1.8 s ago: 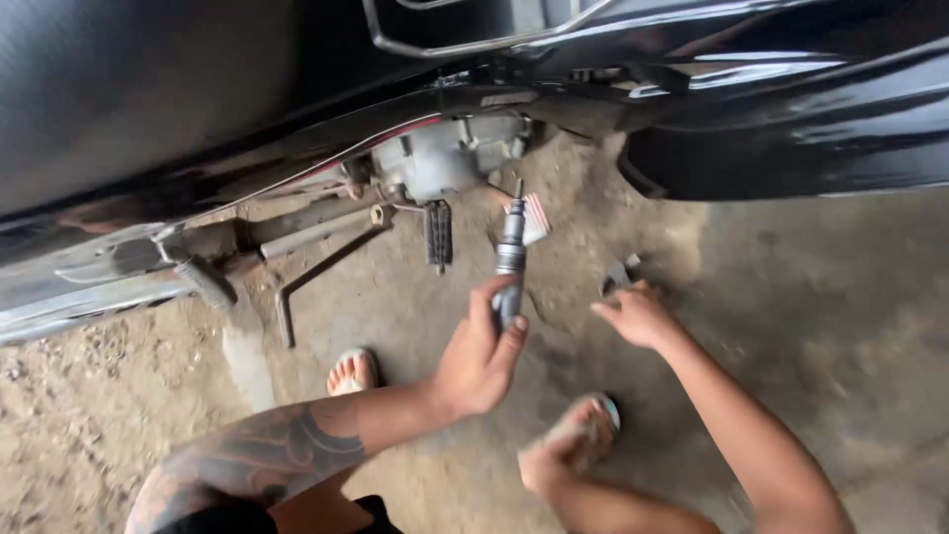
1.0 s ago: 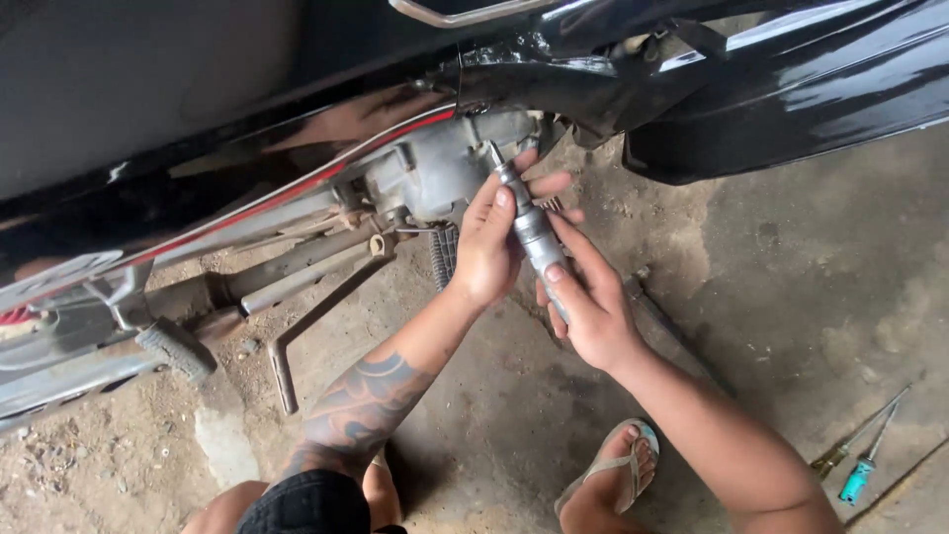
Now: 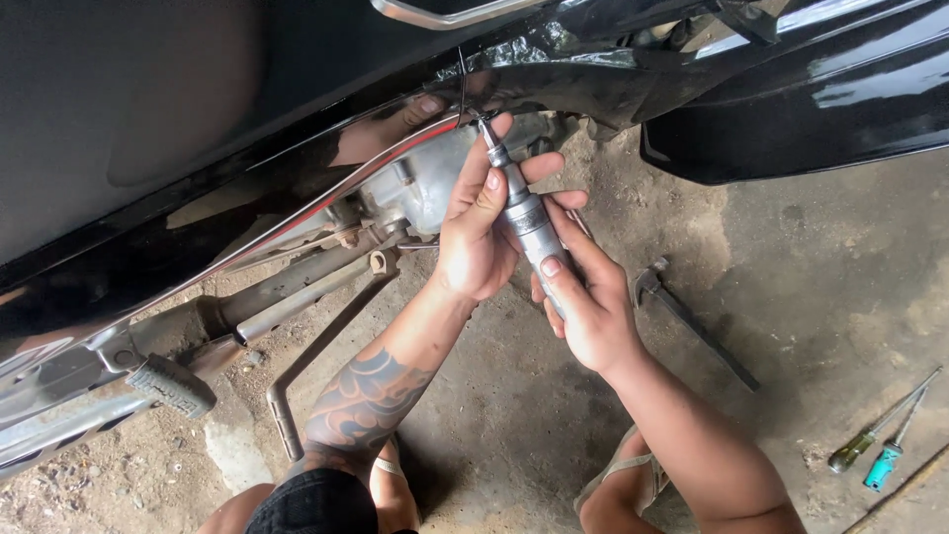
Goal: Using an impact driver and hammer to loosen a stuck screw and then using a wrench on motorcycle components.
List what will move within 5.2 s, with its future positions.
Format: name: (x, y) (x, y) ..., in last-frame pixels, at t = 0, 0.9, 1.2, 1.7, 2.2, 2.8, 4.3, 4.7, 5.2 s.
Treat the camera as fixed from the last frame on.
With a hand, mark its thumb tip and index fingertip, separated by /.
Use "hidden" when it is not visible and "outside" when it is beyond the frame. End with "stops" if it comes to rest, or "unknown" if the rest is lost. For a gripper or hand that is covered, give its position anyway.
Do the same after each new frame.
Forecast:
silver impact driver: (528, 218) (523, 216) (524, 220) (522, 224) (509, 222) (517, 230) (522, 222) (520, 218) (525, 207)
left hand: (497, 177)/(501, 118) (493, 172)/(502, 113) (487, 187)/(508, 136) (524, 250)/(549, 260) (536, 241)/(545, 262) (534, 323)/(521, 304) (517, 320)/(498, 311) (507, 328)/(509, 315) (503, 227)/(513, 190)
right hand: (551, 261)/(547, 203) (544, 265)/(544, 205) (546, 255)/(540, 201) (581, 234)/(567, 232) (550, 281)/(556, 276) (530, 262)/(547, 258) (535, 254)/(555, 258) (522, 257)/(551, 251) (563, 235)/(549, 238)

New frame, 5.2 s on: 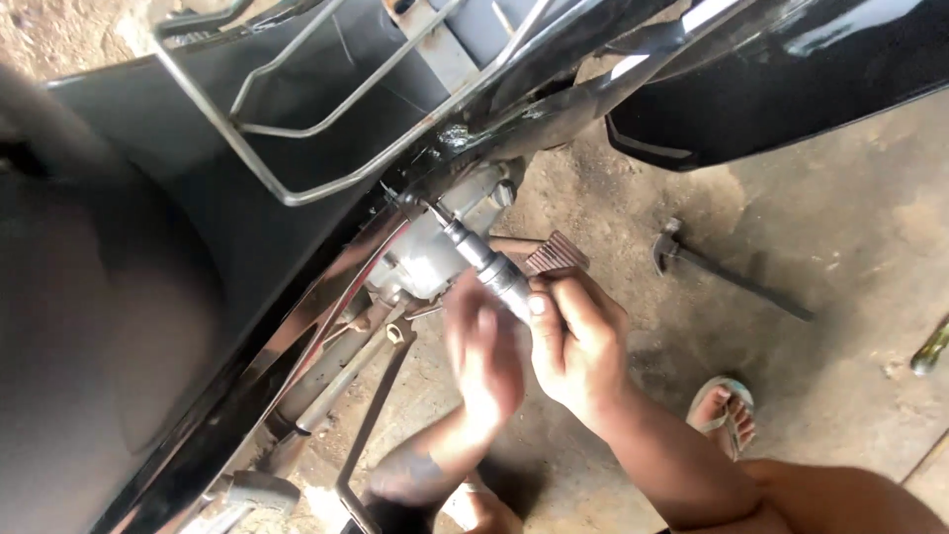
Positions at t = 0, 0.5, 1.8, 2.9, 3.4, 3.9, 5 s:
claw hammer with dark handle: (728, 276) (728, 276) (728, 276) (728, 276) (728, 276) (728, 276) (628, 452)
left hand: (488, 297)/(492, 248) (565, 336)/(583, 272) (534, 335)/(523, 342) (535, 345)/(514, 343) (554, 302)/(536, 334) (561, 305)/(533, 323) (542, 299)/(553, 312)
right hand: (542, 295)/(532, 293) (621, 303)/(571, 288) (586, 299)/(547, 275) (578, 329)/(556, 285) (582, 323)/(563, 310) (648, 377)/(635, 333) (617, 487)/(576, 508)

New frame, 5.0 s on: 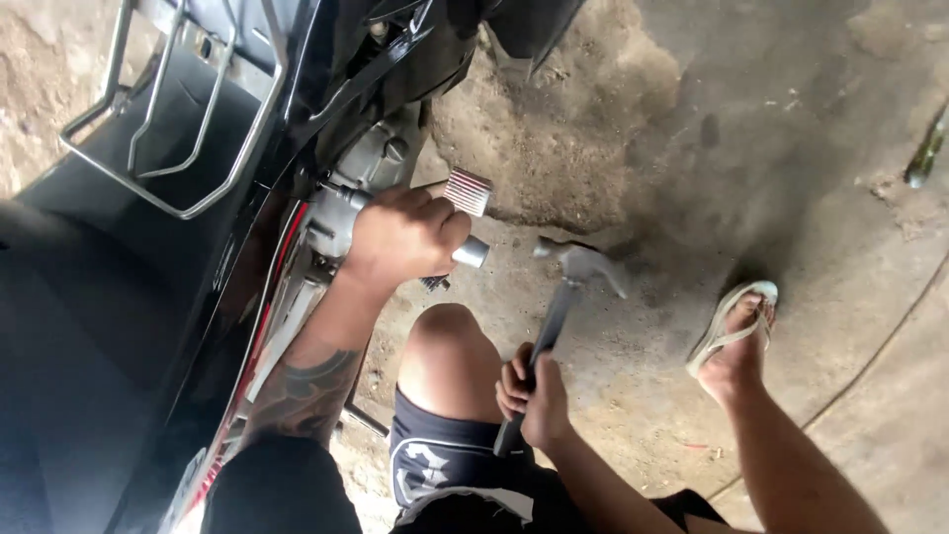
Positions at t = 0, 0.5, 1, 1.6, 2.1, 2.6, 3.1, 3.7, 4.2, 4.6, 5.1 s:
silver impact driver: (403, 223) (409, 225) (413, 216) (405, 222) (404, 226) (409, 221) (439, 282) (476, 300) (413, 237) (399, 226) (400, 222)
claw hammer with dark handle: (550, 329) (502, 365) (495, 354) (489, 346) (525, 357) (519, 375) (637, 280) (626, 264) stops
left hand: (434, 230)/(440, 237) (439, 241)/(435, 247) (456, 232)/(452, 228) (447, 231)/(445, 232) (444, 233)/(441, 240) (445, 226)/(446, 232) (457, 313)/(450, 321) (487, 323)/(490, 328) (315, 224)/(213, 71) (311, 191)/(219, 55) (312, 192)/(225, 57)
right hand: (544, 357)/(523, 382) (497, 387)/(478, 411) (491, 366)/(468, 396) (483, 360)/(462, 387) (513, 372)/(487, 398) (519, 379)/(488, 402) (621, 285)/(627, 295) (507, 342)/(498, 329) (450, 276)/(432, 251) (437, 267)/(421, 245) (440, 262)/(424, 231)

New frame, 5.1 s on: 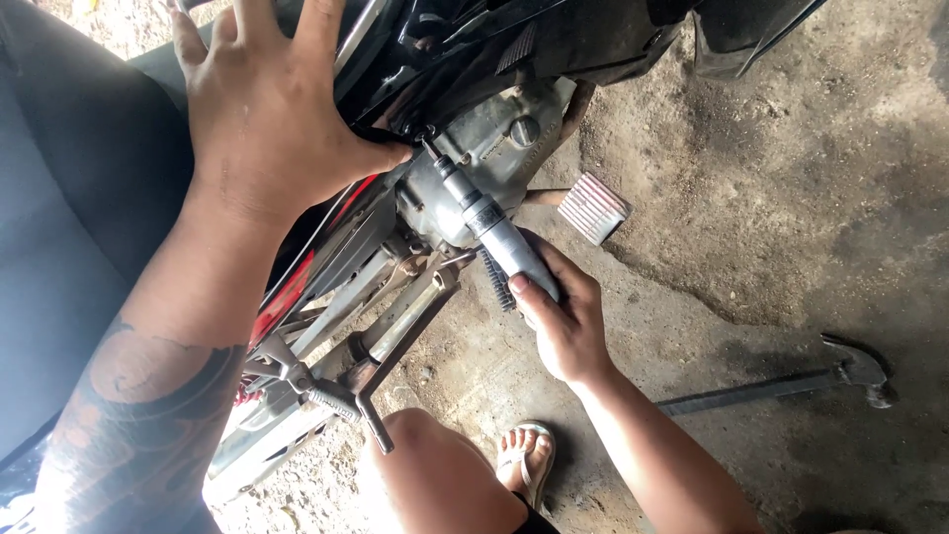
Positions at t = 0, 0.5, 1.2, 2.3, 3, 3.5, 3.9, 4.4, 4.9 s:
silver impact driver: (488, 221) (483, 224) (485, 223) (489, 220) (481, 227) (502, 218) (498, 209) (505, 209) (472, 199)
left hand: (401, 151)/outside (406, 154)/outside (405, 155)/outside (390, 156)/outside (312, 248)/(276, 118) (511, 227)/(510, 208) (506, 257)/(515, 202) (530, 239)/(534, 203) (525, 241)/(514, 250)
right hand: (515, 286)/(514, 242) (512, 292)/(506, 252) (517, 287)/(511, 249) (529, 253)/(484, 230) (480, 258)/(483, 259) (522, 248)/(516, 271) (531, 254)/(538, 253) (515, 246)/(538, 209) (514, 176)/(559, 159)

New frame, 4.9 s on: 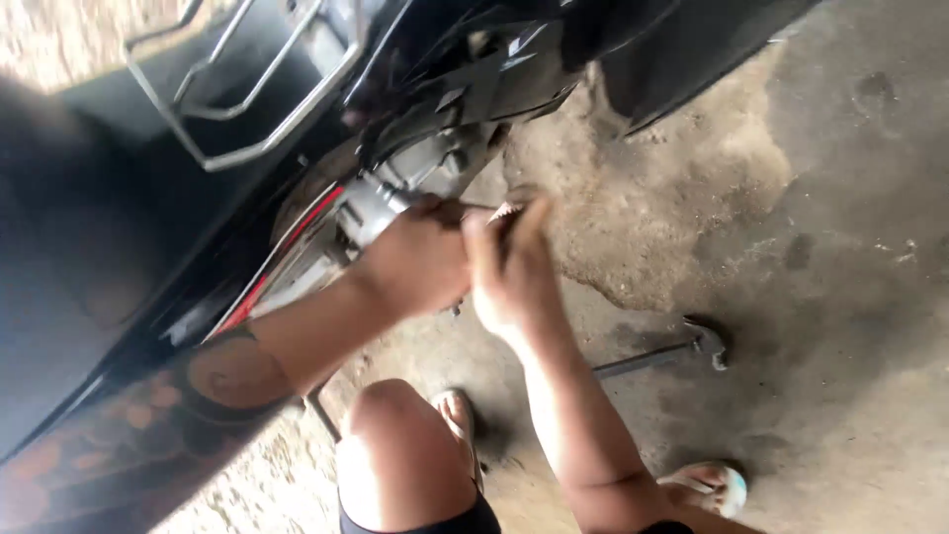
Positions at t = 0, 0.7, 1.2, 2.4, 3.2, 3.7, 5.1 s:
silver impact driver: (420, 220) (434, 240) (436, 232) (420, 239) (415, 244) (420, 230) (423, 256)
left hand: (465, 256)/(456, 263) (473, 244)/(462, 255) (444, 274)/(463, 263) (457, 285)/(458, 273) (446, 293)/(444, 280) (462, 284)/(460, 275) (500, 287)/(472, 292)
right hand: (462, 220)/(495, 200) (524, 198)/(517, 194) (530, 189)/(531, 179) (527, 304)/(520, 250) (480, 282)/(463, 243) (524, 245)/(491, 248) (487, 320)/(502, 281)

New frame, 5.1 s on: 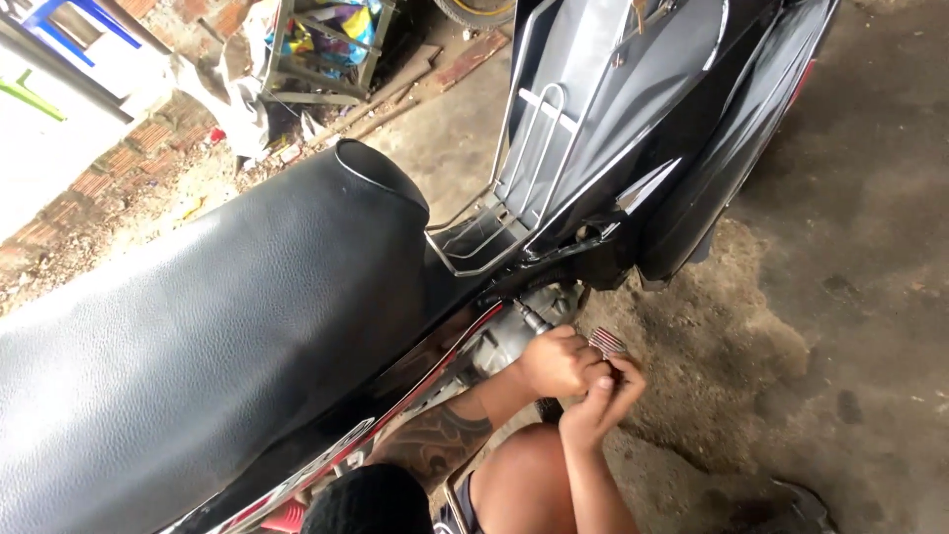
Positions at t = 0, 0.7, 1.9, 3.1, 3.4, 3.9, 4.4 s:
silver impact driver: (558, 344) (550, 346) (549, 340) (633, 508) outside outside outside
claw hammer with dark handle: (796, 507) (760, 525) (756, 533) stops
left hand: (610, 366)/(589, 375) (602, 372)/(582, 381) (569, 390)/(568, 371) (604, 482)/(602, 466) (683, 494)/(673, 493) outside outside
right hand: (608, 378)/(611, 363) (714, 517)/outside (738, 532)/(726, 532) (707, 519)/(683, 511) outside outside outside

